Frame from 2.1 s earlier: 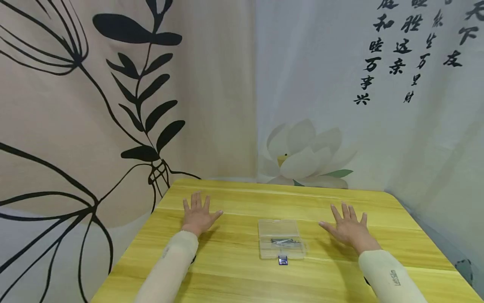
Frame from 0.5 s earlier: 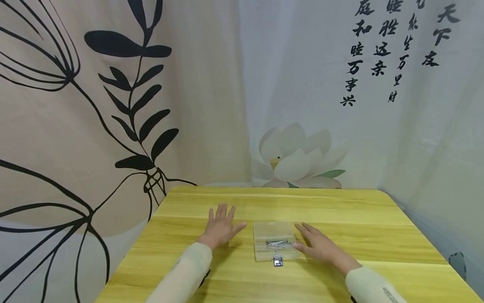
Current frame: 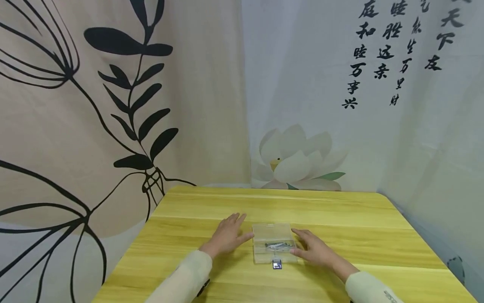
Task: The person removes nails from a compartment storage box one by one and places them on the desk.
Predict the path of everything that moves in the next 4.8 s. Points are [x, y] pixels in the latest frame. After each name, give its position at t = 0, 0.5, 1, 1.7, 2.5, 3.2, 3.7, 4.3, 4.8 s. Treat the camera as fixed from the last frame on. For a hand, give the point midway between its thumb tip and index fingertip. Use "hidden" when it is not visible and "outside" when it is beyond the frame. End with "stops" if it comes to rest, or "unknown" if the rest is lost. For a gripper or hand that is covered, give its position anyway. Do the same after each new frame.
left hand: [245, 223] [255, 231] unknown
right hand: [287, 238] [286, 243] [286, 245] [285, 247] stops

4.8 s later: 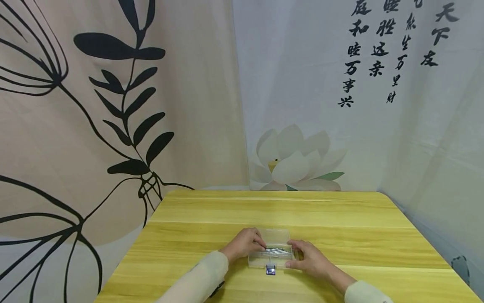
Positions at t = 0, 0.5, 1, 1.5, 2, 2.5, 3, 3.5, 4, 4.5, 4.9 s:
long silver nail: hidden hidden hidden [271, 251] [266, 244] [252, 233] [228, 236] [219, 243] stops
left hand: [261, 249] [261, 251] [260, 251] [259, 251] [254, 243] [242, 234] [219, 237] [212, 241] [210, 244] [211, 244] [215, 238]

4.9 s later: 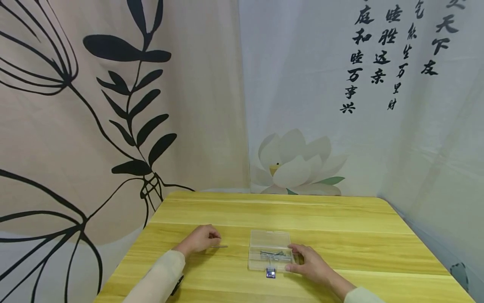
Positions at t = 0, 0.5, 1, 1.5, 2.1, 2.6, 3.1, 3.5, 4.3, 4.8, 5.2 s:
left hand: [217, 240] [232, 233] [249, 237] [262, 241] [268, 248] [268, 249] stops

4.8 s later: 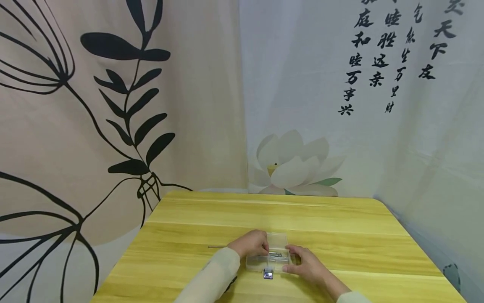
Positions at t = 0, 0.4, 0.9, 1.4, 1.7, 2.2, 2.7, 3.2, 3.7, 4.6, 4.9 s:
long silver nail: hidden [270, 254] [268, 247] [254, 235] [236, 238] [218, 246] stops
left hand: [264, 254] [263, 253] [261, 246] [243, 236] [227, 238] [212, 247] [209, 248] [212, 242] [229, 239] [257, 246] [258, 247]

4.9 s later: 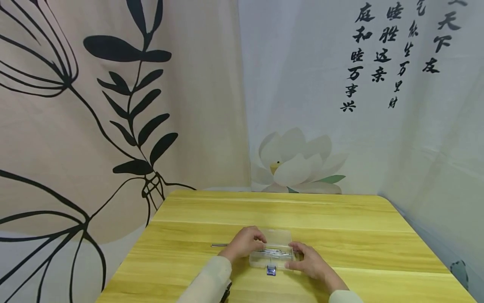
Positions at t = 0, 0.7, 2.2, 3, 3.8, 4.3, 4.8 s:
long silver nail: hidden hidden [271, 251] [262, 238] [242, 231] [230, 233] [222, 237]
left hand: [261, 245] [261, 249] [261, 251] [255, 240] [237, 233] [225, 235] [217, 238]

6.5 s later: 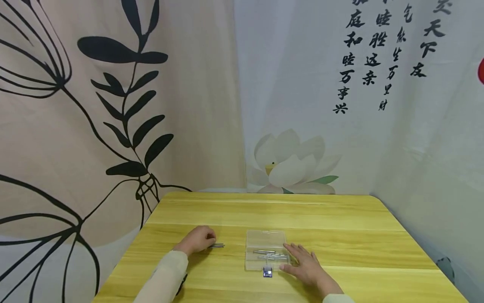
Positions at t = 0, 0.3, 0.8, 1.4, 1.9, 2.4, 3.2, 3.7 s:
left hand: [211, 240] [218, 235] [234, 231] [250, 236] [255, 241] [259, 244] [259, 251] [259, 253]

